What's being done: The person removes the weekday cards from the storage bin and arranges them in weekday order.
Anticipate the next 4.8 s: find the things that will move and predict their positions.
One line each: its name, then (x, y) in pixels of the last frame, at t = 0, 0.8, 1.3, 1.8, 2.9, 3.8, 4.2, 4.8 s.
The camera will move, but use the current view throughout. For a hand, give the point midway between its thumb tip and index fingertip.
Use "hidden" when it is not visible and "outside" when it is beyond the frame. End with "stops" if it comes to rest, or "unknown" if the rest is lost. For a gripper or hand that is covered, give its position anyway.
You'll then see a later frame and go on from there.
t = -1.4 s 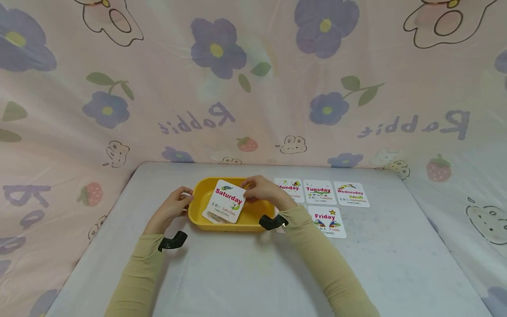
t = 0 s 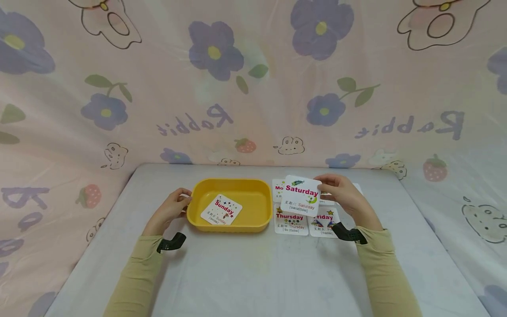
Saturday card: (300, 195) (345, 216) (357, 221) (363, 223) stops
right hand: (318, 184) (359, 201) (370, 208) (377, 210) (377, 215) (377, 201) (344, 183) (293, 177)

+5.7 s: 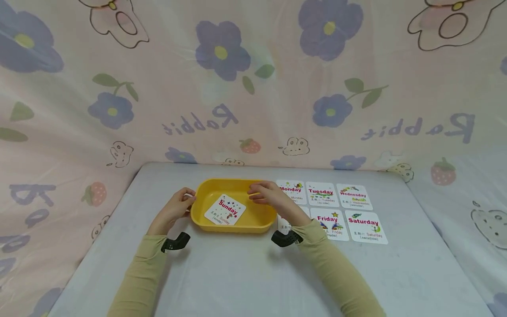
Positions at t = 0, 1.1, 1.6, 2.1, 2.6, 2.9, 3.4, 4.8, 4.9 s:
Sunday card: (226, 211) (226, 211) (226, 211) (221, 211) (221, 212) (222, 212) (223, 208) (248, 197) (250, 197)
right hand: (253, 188) (247, 194) (245, 195) (242, 196) (240, 199) (239, 200) (238, 204) (266, 190) (269, 189)

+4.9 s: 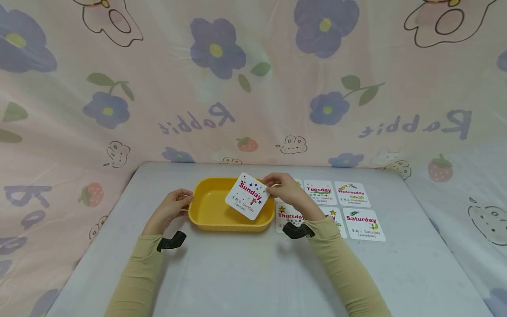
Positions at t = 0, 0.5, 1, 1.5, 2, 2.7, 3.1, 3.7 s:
Sunday card: (248, 195) (268, 196) (289, 208) (298, 227) (299, 249) (297, 253) (296, 255) hidden
right hand: (266, 187) (287, 187) (305, 195) (313, 214) (312, 236) (309, 241) (308, 242) unknown

